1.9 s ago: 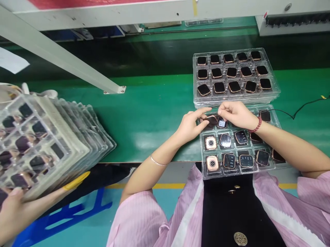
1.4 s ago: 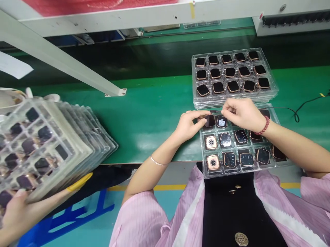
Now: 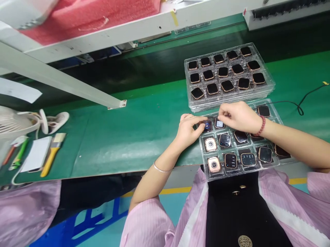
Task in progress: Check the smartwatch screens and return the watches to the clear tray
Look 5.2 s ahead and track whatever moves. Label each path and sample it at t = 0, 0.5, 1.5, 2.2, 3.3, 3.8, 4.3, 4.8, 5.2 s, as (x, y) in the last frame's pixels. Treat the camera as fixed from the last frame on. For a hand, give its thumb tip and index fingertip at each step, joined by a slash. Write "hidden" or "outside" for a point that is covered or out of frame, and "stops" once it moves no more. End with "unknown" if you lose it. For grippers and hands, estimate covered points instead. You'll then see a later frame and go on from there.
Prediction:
clear plastic tray of smartwatches: (243, 139) (243, 139) (243, 139) (243, 139) hidden (237, 137) (256, 107) (224, 73) (221, 76)
stack of clear smartwatch trays: (227, 75) (227, 75) (227, 75) (227, 75) (227, 75) (227, 75) (227, 75) (227, 75) (227, 92)
thin black charging cable: (299, 107) (283, 106) (302, 126) (300, 128) outside outside stops
rose-gold smartwatch: (207, 126) (228, 129) (291, 138) stops
rose-gold smartwatch: (210, 145) (213, 130) (209, 144) (278, 118) stops
rose-gold smartwatch: (214, 165) (214, 165) (214, 164) (214, 168) hidden (198, 94) stops
left hand: (205, 123)/(209, 121) (215, 137)/(216, 119) (213, 170)/(217, 145) (214, 177)/(212, 140) unknown
right hand: (219, 118)/(220, 121) (217, 120)/(222, 126) (221, 162)/(224, 164) (218, 157)/(221, 158) outside (282, 124)/(279, 114) (322, 100)/(310, 81) (259, 66)/(256, 56) (258, 66)/(254, 57)

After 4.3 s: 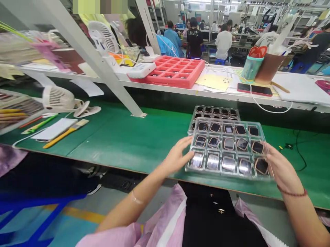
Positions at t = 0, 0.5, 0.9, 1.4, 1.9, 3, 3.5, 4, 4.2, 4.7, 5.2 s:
clear plastic tray of smartwatches: (228, 147) (216, 119) (215, 120) (228, 147) (222, 157) (219, 152) stops
stack of clear smartwatch trays: (216, 115) (216, 115) (215, 131) (226, 150) (221, 161) (218, 156) stops
rose-gold smartwatch: (261, 166) (261, 166) (261, 166) (261, 166) (201, 133) (209, 126) (209, 124) (211, 127) stops
rose-gold smartwatch: (245, 167) (245, 167) (245, 167) (245, 167) (245, 167) (226, 122) (221, 122) (222, 125) stops
left hand: (194, 151)/(197, 138) (194, 119)/(192, 109) unknown
right hand: (262, 153)/(259, 141) (238, 123)/(238, 117) (237, 123)/(237, 117) (241, 120)/(240, 119) (220, 130)/(218, 131) (226, 121)/(224, 117) (220, 120)/(216, 116) (220, 125)/(216, 118) (220, 122)/(216, 120) stops

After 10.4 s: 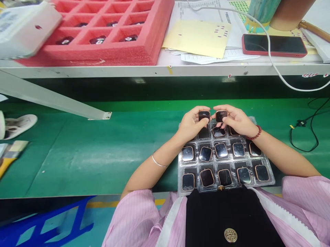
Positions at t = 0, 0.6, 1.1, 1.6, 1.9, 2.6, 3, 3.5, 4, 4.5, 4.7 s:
rose-gold smartwatch: (221, 116) (221, 113) (222, 116) (223, 117) (226, 116) (230, 114) (227, 114) (228, 117) (227, 118) (226, 114) (225, 115)
left hand: (208, 122)/(210, 111) (210, 123)/(210, 109) (211, 121)/(210, 111) (213, 121)/(210, 112) (214, 118)/(210, 115) (211, 116)/(212, 111) (211, 123)/(212, 111) (212, 122)/(212, 115) (209, 121)/(212, 110) (206, 125)/(211, 107) (208, 125)/(211, 107)
right hand: (220, 121)/(212, 109) (219, 123)/(213, 107) (219, 121)/(213, 110) (220, 121)/(213, 111) (221, 118)/(216, 112) (222, 118)/(222, 113) (222, 122)/(219, 110) (222, 124)/(220, 116) (223, 118)/(219, 116) (223, 123)/(217, 109) (223, 123)/(217, 110)

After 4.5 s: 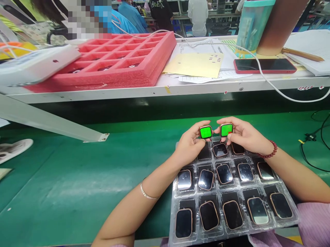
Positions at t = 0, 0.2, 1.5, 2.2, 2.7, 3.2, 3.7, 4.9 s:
left hand: (205, 143)/(210, 123) (208, 142)/(211, 123) (212, 139)/(208, 119) (212, 140)/(210, 121) (212, 141)/(212, 128) (212, 142)/(214, 127) (213, 143)/(215, 129) (211, 140)/(214, 127)
right hand: (225, 139)/(216, 125) (224, 140)/(217, 126) (223, 139)/(216, 118) (224, 138)/(218, 120) (223, 141)/(220, 129) (224, 140)/(219, 130) (223, 140)/(219, 129) (224, 141)/(219, 133)

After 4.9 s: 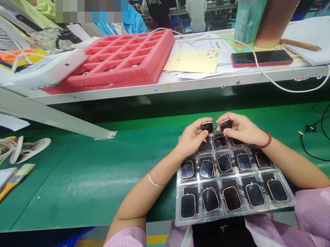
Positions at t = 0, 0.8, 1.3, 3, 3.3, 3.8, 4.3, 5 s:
rose-gold smartwatch: (207, 128) (215, 188) (208, 128) (198, 144) (207, 133) (206, 129) (207, 123) (211, 130)
rose-gold smartwatch: (225, 125) (228, 121) (246, 166) (260, 139) (227, 129) (225, 128) (224, 123) (223, 129)
left hand: (211, 132)/(213, 120) (192, 209)/(235, 184) (212, 138)/(211, 121) (204, 154)/(208, 127) (214, 133)/(214, 128) (211, 135)/(211, 125) (208, 124)/(209, 111) (214, 133)/(213, 120)
right hand: (222, 133)/(218, 125) (232, 113)/(219, 111) (267, 180)/(228, 160) (239, 144)/(224, 122) (221, 130)/(216, 126) (225, 134)/(214, 123) (225, 126)/(215, 114) (223, 133)/(215, 125)

